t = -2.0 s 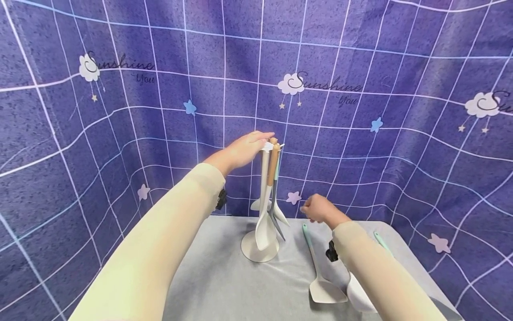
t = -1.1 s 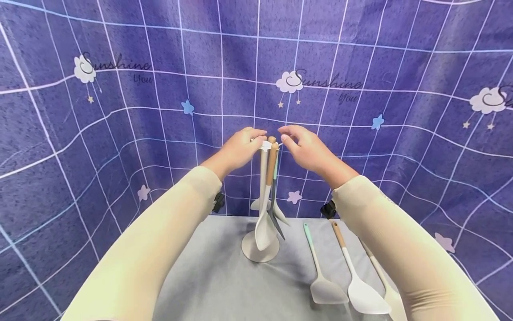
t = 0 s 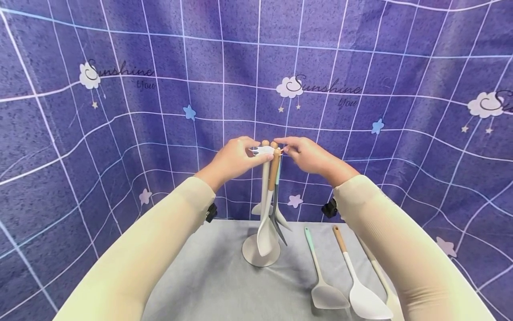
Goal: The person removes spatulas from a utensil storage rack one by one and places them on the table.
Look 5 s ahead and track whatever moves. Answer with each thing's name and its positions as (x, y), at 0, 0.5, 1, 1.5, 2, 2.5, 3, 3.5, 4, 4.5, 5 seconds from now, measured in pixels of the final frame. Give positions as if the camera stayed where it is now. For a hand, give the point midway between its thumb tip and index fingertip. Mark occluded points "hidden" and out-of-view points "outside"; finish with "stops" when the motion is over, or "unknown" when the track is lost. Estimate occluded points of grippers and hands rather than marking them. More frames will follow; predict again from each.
white spatula with wooden handle: (269, 203) (269, 203) (269, 203) (269, 203) (269, 203) (269, 203) (269, 203) (269, 203) (258, 200) stops
left hand: (261, 150) (259, 148) (256, 149) (251, 150) (251, 147) (251, 145) (249, 143) (251, 157) (256, 176) (258, 183) (257, 182)
right hand: (273, 144) (271, 144) (270, 146) (270, 148) (269, 148) (260, 137) (251, 140) (254, 145) stops

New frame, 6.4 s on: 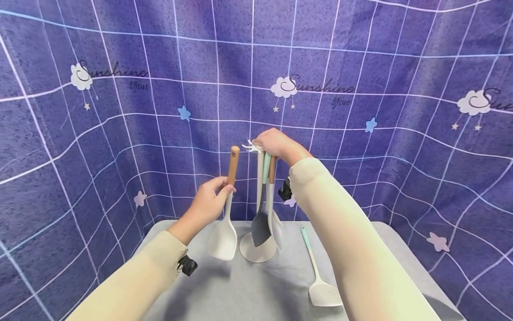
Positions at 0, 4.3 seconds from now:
left hand: (228, 187) (171, 221)

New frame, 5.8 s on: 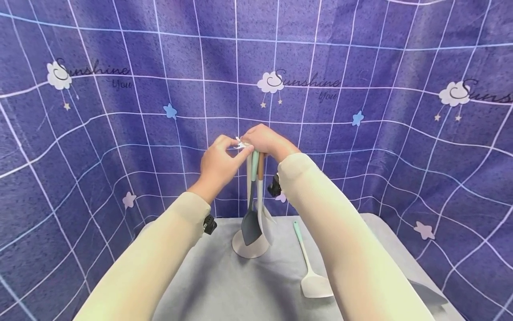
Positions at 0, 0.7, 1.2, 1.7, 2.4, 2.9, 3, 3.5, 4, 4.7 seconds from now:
right hand: (236, 141) (240, 139) (242, 139) (243, 141) (251, 146) (251, 146) (251, 146) (252, 147) (246, 136) (241, 142)

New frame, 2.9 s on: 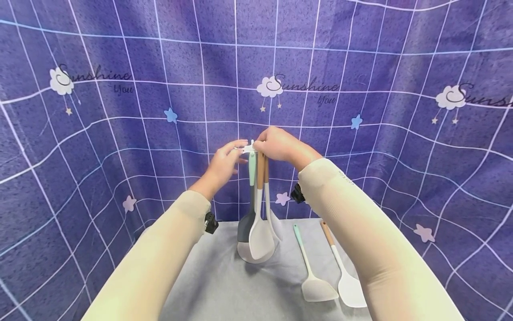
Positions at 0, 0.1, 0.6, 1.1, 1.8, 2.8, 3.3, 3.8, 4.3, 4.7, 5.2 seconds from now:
dark gray spatula with mint handle: (252, 198) (252, 198) (252, 198) (252, 198) (252, 198) (253, 198) (252, 198) (251, 197) (251, 194) (245, 198) (225, 206)
left hand: (239, 145) (239, 145) (239, 146) (240, 146) (236, 148) (252, 176) (251, 175) (250, 175) (250, 175) (245, 178) (224, 184)
right hand: (251, 149) (251, 149) (252, 150) (246, 140) (241, 146) stops

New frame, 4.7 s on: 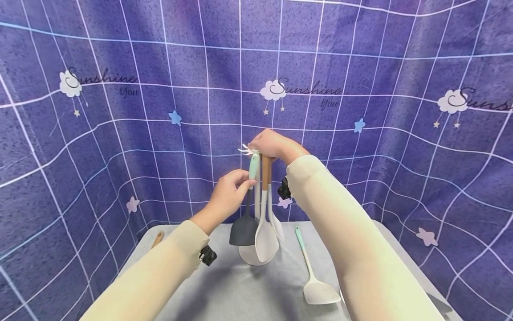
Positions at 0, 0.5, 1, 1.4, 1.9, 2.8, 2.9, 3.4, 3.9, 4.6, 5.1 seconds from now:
dark gray spatula with mint handle: (248, 200) (229, 207) (205, 219) (189, 230) (181, 246) (170, 266) (171, 266) (173, 267) (172, 269) (173, 270) (173, 300)
left hand: (249, 180) (227, 185) (202, 191) (190, 200) (181, 214) (173, 235) (173, 237) (174, 243) (173, 248) (173, 250) (176, 227)

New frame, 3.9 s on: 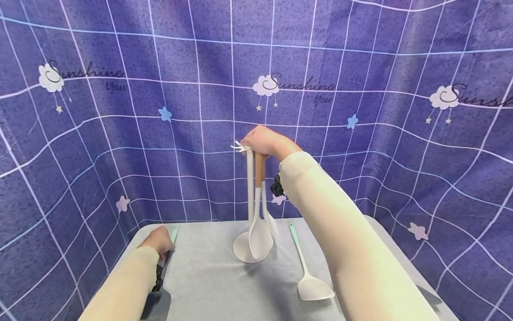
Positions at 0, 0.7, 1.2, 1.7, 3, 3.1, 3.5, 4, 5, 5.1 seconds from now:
dark gray spatula with mint handle: (163, 270) (164, 271) (165, 302) stops
left hand: (165, 248) (165, 250) (167, 226) (191, 194) (244, 152) (245, 152) (245, 152) (244, 151) (243, 146) (242, 145)
right hand: (237, 147) (237, 147) (237, 147) (237, 147) (237, 145) (237, 145) (238, 141) (243, 142) (247, 144) (247, 145)

